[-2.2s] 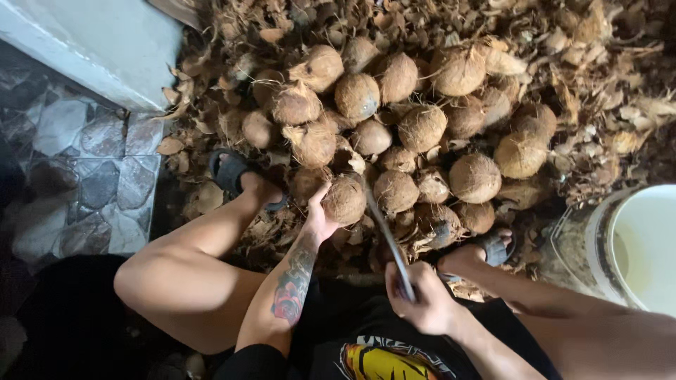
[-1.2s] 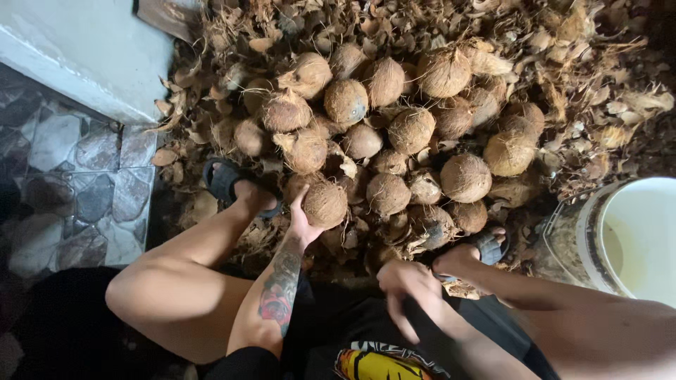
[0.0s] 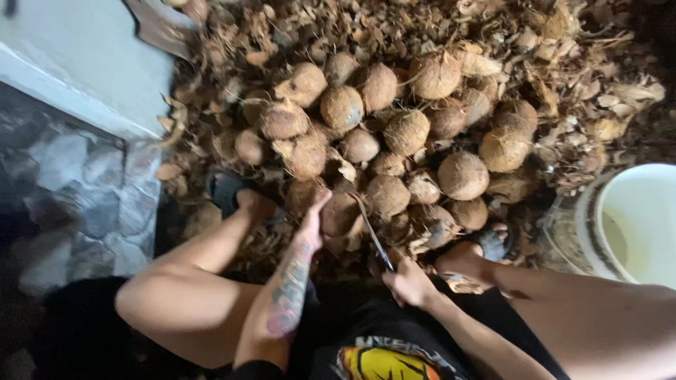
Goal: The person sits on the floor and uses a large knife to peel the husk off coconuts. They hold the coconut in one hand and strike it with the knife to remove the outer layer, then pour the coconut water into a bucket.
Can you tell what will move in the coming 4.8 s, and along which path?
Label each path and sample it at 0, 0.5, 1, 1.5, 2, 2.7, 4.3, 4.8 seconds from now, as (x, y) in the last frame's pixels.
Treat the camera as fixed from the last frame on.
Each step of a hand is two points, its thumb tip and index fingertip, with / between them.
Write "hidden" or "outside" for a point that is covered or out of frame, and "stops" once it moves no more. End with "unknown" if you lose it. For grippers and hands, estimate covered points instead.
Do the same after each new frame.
brown coconut: (339, 212) (323, 203) (337, 212) (333, 211) (339, 210) (332, 215) (327, 202) (328, 204)
large curved knife: (374, 234) (404, 281) (399, 258) (372, 240) (404, 212) (505, 261) (407, 236) (392, 243)
left hand: (328, 194)/(334, 204) (304, 191)/(325, 194) (317, 195)/(340, 195) (314, 196)/(328, 198) (315, 201)/(329, 195) (320, 205)/(334, 204) (303, 194)/(331, 189) (308, 191)/(318, 186)
right hand: (385, 287)/(392, 294) (379, 316)/(385, 321) (392, 300)/(395, 300) (375, 289)/(388, 307) (373, 282)/(384, 276) (402, 288)/(409, 289) (405, 267)/(415, 290) (390, 279)/(399, 303)

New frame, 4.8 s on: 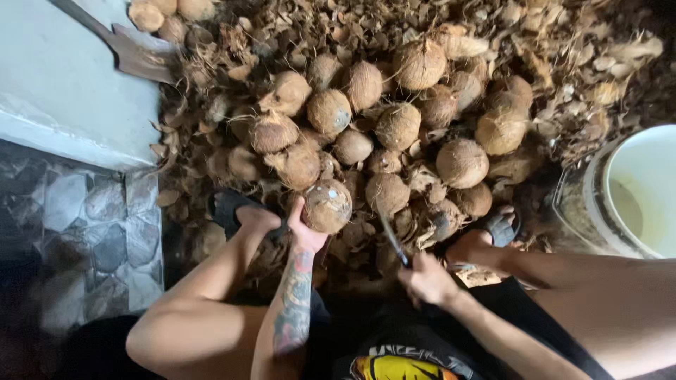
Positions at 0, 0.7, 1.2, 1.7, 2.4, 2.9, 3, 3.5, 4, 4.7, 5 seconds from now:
brown coconut: (326, 206) (334, 218) (338, 210) (337, 210) (330, 205) (333, 215) (335, 218) (331, 210) (333, 214) (344, 215) (323, 203)
large curved knife: (394, 240) (422, 236) (405, 238) (389, 218) (387, 249) (365, 240) (380, 248) (396, 259) (486, 273) (567, 351) (398, 234)
left hand: (304, 195)/(314, 188) (318, 195)/(331, 200) (316, 191)/(326, 195) (318, 190)/(333, 202) (299, 196)/(318, 193) (326, 201)/(332, 206) (321, 202)/(328, 204) (309, 198)/(332, 209) (307, 206)/(332, 202) (331, 201)/(337, 201) (298, 193)/(310, 187)
right hand: (395, 277)/(407, 301) (407, 266)/(412, 280) (405, 275)/(411, 281) (407, 275)/(415, 284) (390, 310)/(396, 318) (382, 284)/(384, 274) (387, 283)/(397, 284) (388, 300)/(390, 287) (415, 311)/(426, 303) (395, 297)/(404, 299) (400, 280)/(408, 297)

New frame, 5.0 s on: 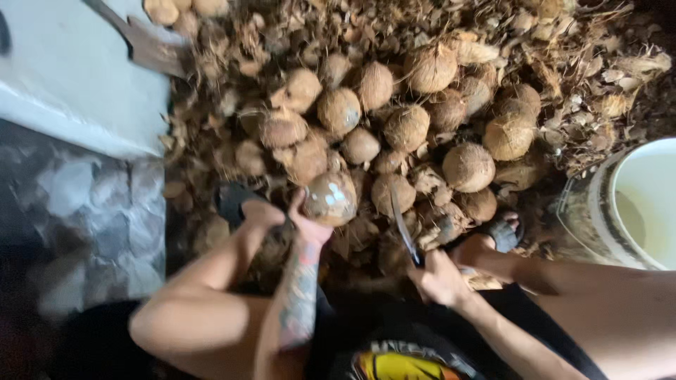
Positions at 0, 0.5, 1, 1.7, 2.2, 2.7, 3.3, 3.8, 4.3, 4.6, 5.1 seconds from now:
brown coconut: (331, 199) (346, 207) (342, 210) (346, 208) (346, 209) (345, 206) (343, 203) (340, 209) (337, 207) (341, 212) (335, 211)
large curved knife: (405, 232) (394, 244) (380, 239) (385, 232) (407, 240) (401, 248) (409, 251) (376, 236) (396, 235) (400, 217) (411, 221)
left hand: (306, 188)/(318, 183) (337, 191)/(336, 191) (332, 196)/(335, 198) (340, 194)/(350, 195) (321, 194)/(335, 193) (331, 192)/(340, 193) (331, 191)/(334, 192) (329, 187)/(334, 189) (323, 193)/(337, 202) (324, 193)/(335, 198) (317, 190)/(328, 193)
right hand: (405, 278)/(413, 295) (392, 280)/(398, 290) (390, 284)/(399, 292) (399, 287)/(413, 303) (408, 283)/(414, 291) (395, 280)/(403, 289) (400, 278)/(401, 292) (388, 280)/(395, 272) (407, 313)/(404, 282) (407, 272)/(416, 278) (412, 267)/(423, 294)

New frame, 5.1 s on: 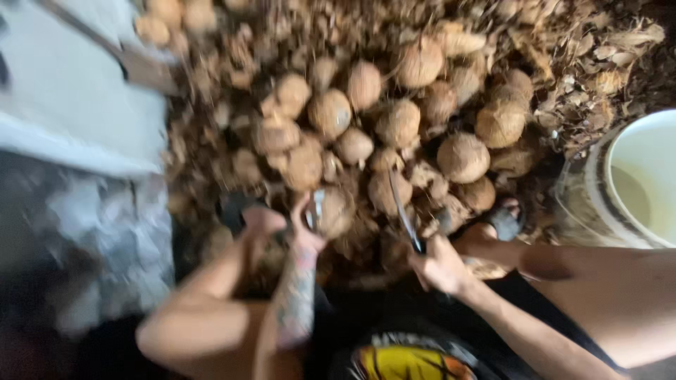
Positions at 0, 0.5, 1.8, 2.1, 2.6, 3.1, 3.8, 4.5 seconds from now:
large curved knife: (405, 216) (369, 237) (410, 246) (389, 216) (395, 233) (379, 238) (375, 238) (377, 231)
left hand: (311, 192)/(323, 194) (322, 199)/(339, 201) (326, 194)/(333, 200) (322, 194)/(335, 199) (316, 191)/(329, 192) (319, 204)/(324, 197) (323, 197)/(334, 203) (312, 199)/(327, 199)
right hand: (408, 262)/(421, 288) (389, 284)/(406, 301) (419, 298)/(443, 296) (401, 268)/(412, 279) (398, 270)/(410, 292) (385, 282)/(396, 300) (392, 285)/(397, 282) (393, 281)/(403, 290)

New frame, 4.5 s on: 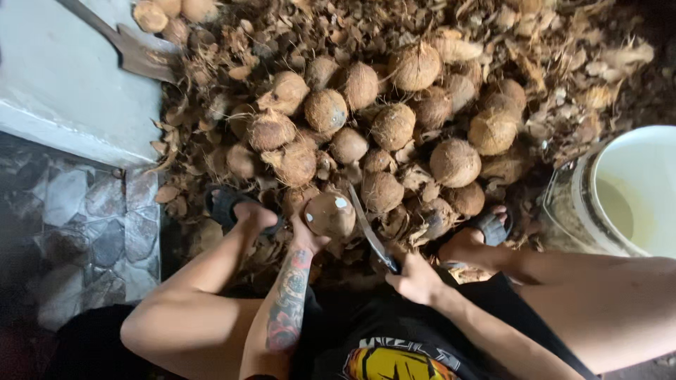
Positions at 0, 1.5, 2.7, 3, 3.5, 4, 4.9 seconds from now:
large curved knife: (371, 233) (382, 224) (453, 218) (356, 236) (427, 286) (384, 243) (354, 233)
left hand: (308, 199)/(322, 200) (309, 196)/(320, 198) (307, 201)/(316, 198) (311, 200)/(318, 201) (301, 197)/(313, 192) (317, 205)/(324, 208) (335, 201)/(334, 209)
right hand: (385, 283)/(394, 292) (383, 271)/(391, 277) (393, 270)/(398, 276) (371, 278)/(385, 286) (375, 269)/(383, 275) (382, 285)/(385, 271) (382, 286)/(379, 271)

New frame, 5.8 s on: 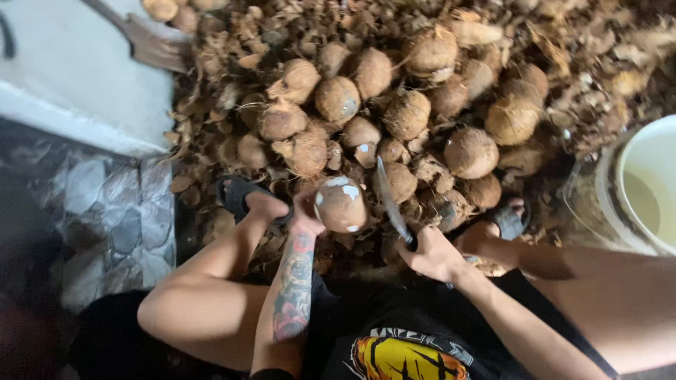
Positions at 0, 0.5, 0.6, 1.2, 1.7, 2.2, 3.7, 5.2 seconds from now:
brown coconut: (340, 205) (340, 202) (338, 207) (339, 197) (343, 206) (344, 202) (177, 176) (163, 334)
large curved knife: (392, 208) (375, 218) (384, 222) (397, 199) (400, 218) (404, 197) hidden hidden
left hand: (316, 185)/(328, 181) (319, 191)/(332, 195) (316, 192)/(330, 192) (317, 183)/(345, 178) (328, 191)/(334, 191) (327, 189)/(332, 194) (122, 195)/(161, 154) (99, 306)/(106, 306)
right hand: (401, 253)/(406, 248) (387, 262)/(391, 254) (392, 261)/(398, 251) (406, 245)/(416, 252) (401, 251)/(414, 263) (406, 243)/(417, 239) (189, 163)/(200, 151) (101, 264)/(100, 260)

